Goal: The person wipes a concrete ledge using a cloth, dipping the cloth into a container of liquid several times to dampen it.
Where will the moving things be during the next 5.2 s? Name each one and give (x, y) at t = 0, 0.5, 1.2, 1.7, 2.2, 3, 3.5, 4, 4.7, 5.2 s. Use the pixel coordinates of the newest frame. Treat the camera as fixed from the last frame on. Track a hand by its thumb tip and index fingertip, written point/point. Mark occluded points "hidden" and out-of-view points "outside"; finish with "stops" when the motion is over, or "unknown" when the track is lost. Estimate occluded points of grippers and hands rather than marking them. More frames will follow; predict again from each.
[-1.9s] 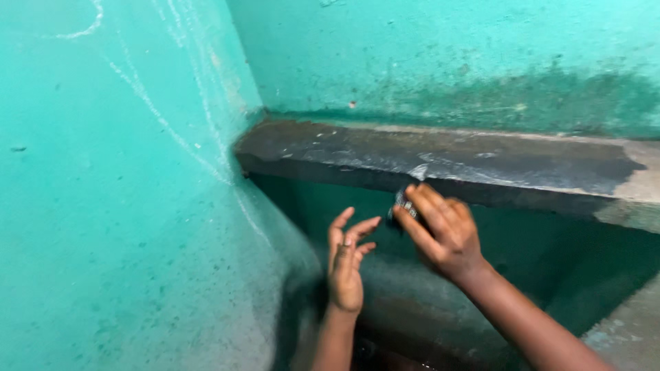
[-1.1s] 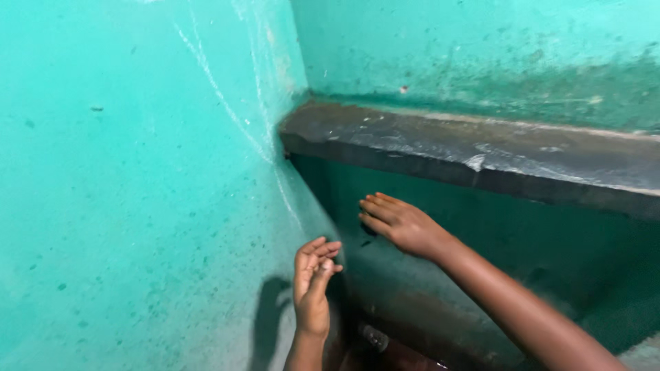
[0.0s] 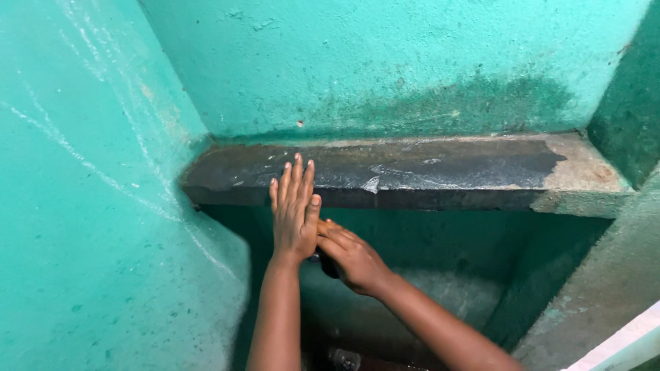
dark blue patterned cloth: (328, 264) (457, 161) (309, 297) outside outside outside outside hidden outside outside
left hand: (317, 196)/(310, 161) (324, 199)/(312, 160) (282, 318)/(261, 287) outside outside unknown
right hand: (332, 250)/(315, 236) (461, 163)/(457, 143) (313, 276)/(301, 277) outside outside outside outside unknown

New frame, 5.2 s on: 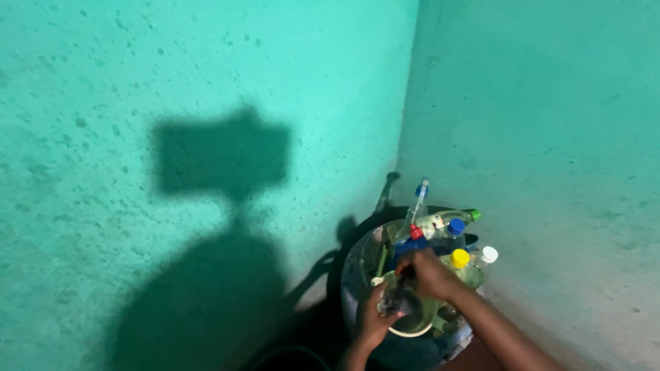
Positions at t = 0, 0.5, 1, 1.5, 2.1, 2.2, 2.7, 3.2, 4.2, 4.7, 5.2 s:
dark blue patterned cloth: (400, 294) (402, 281) (394, 309) (406, 288) (421, 272) (416, 279) (407, 287) (399, 288) (404, 290) (402, 303) (402, 301)
left hand: (400, 311)/(387, 286) (396, 290)/(385, 273) (387, 291)/(380, 281) (404, 306)/(393, 281) (403, 282)/(400, 268) (400, 280)/(396, 263) (384, 281)/(386, 283) (390, 288)/(392, 278) (401, 307)/(393, 285) (417, 322)/(408, 305) (421, 325)/(406, 314)
right hand: (408, 281)/(398, 273) (420, 277)/(410, 263) (401, 318)/(397, 304) (412, 293)/(407, 281) (449, 277)/(434, 247) (432, 293)/(421, 260) (417, 298)/(413, 282) (410, 287)/(408, 274) (400, 287)/(399, 283) (403, 307)/(388, 275) (409, 301)/(411, 296)

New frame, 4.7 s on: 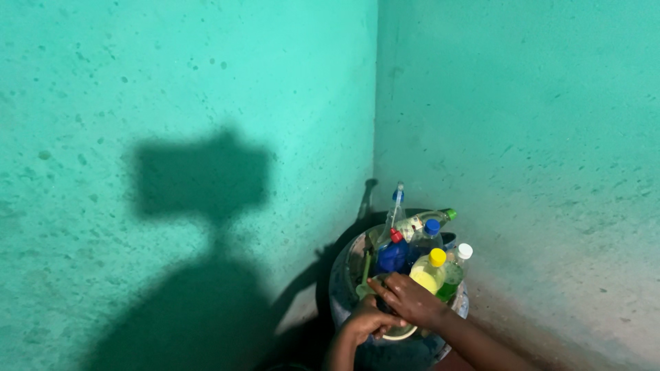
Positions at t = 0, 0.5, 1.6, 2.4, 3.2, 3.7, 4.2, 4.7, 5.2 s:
dark blue patterned cloth: (385, 306) (386, 303) (389, 299) (400, 291) (385, 280) (385, 282) (406, 289) (510, 326) outside
left hand: (401, 323)/(391, 306) (406, 324)/(391, 316) (385, 300)/(381, 298) (410, 309)/(405, 311) (396, 298)/(387, 297) (395, 301)/(383, 295) (405, 297)/(399, 274) (496, 307)/(488, 290) (574, 348)/(572, 338)
right hand: (386, 309)/(368, 279) (392, 303)/(393, 297) (392, 316)/(389, 300) (394, 252)/(381, 258) (385, 260)/(383, 262) (383, 261)/(382, 264) (418, 300)/(411, 278) (525, 343)/(528, 335) outside

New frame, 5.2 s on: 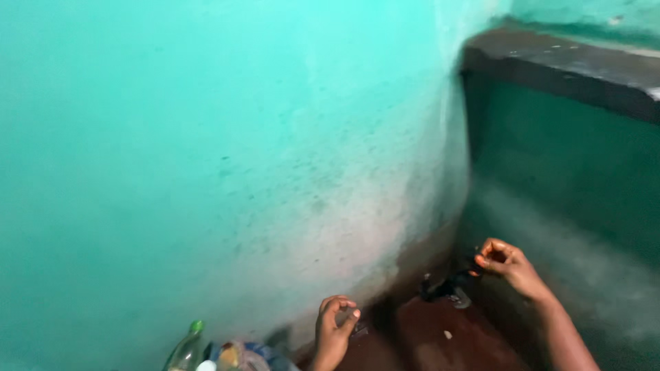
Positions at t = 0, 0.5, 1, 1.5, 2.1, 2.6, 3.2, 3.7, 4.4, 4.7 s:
dark blue patterned cloth: (451, 284) (561, 285) (521, 289) (530, 284) (579, 245) outside outside (647, 88) (626, 91) outside
left hand: (358, 312)/(353, 306) (498, 314)/(490, 285) (499, 268)/(523, 277) (494, 266)/(491, 266) (537, 204)/(528, 189) outside (619, 138)/(639, 85) (608, 146)/(621, 67) (588, 148)/(599, 74) (609, 147)/(606, 76)
right hand: (474, 262)/(481, 264) (597, 252)/(596, 250) (538, 289)/(531, 278) (574, 272)/(563, 268) (635, 219)/(645, 206) outside outside (620, 100)/(626, 67) (625, 112)/(628, 82) outside

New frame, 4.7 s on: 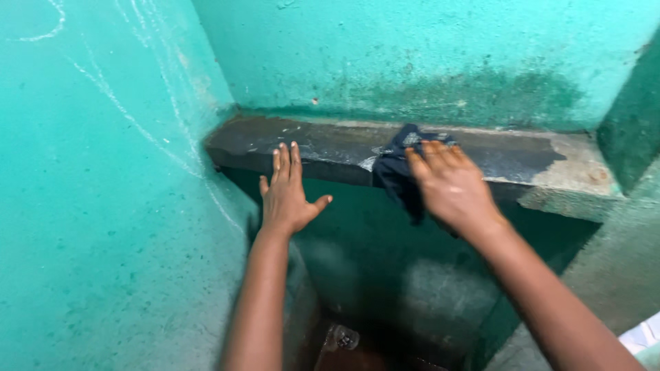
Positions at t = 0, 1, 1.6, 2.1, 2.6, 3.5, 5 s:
dark blue patterned cloth: (404, 165) (398, 163) (496, 186) (409, 159) (524, 172) (345, 143) (400, 207)
left hand: (328, 196)/(294, 143) (372, 172)/(357, 141) (369, 170)/(355, 141) (371, 169)/(360, 140) (361, 163)/(349, 137) (289, 198)/(277, 165) (277, 246)/(285, 223)
right hand: (431, 175)/(417, 148) (398, 195)/(388, 168) (482, 215)/(488, 186) (381, 174)/(398, 146) (533, 159)/(539, 140) (329, 154)/(323, 130) (370, 209)/(382, 207)

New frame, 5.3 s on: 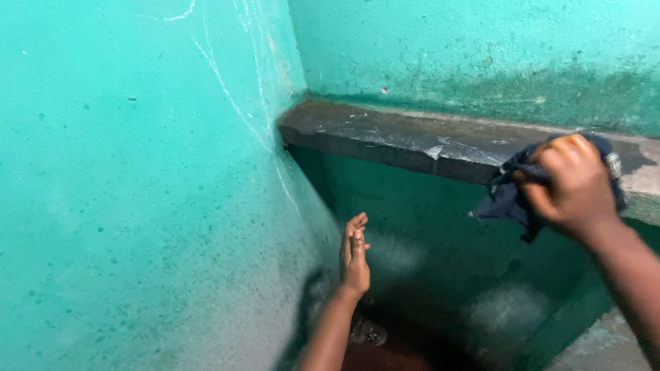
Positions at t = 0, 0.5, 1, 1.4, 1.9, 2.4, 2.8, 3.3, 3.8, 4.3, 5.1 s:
dark blue patterned cloth: (531, 191) (464, 175) (395, 152) (472, 171) (508, 251) (542, 170) (415, 164) (403, 252) outside outside outside
left hand: (355, 230)/(362, 214) (347, 241)/(351, 225) (337, 249)/(339, 234) (363, 232)/(357, 218) (406, 235)/(390, 207) (424, 209)/(414, 153) (417, 251)/(399, 203) (308, 368)/(286, 348) outside outside outside
right hand: (521, 180)/(533, 166) (415, 166)/(411, 146) (363, 158)/(355, 135) (443, 180)/(435, 159) (523, 228)/(515, 216) (531, 166)/(560, 174) (419, 152)/(435, 143) (403, 225)/(400, 222) outside outside outside

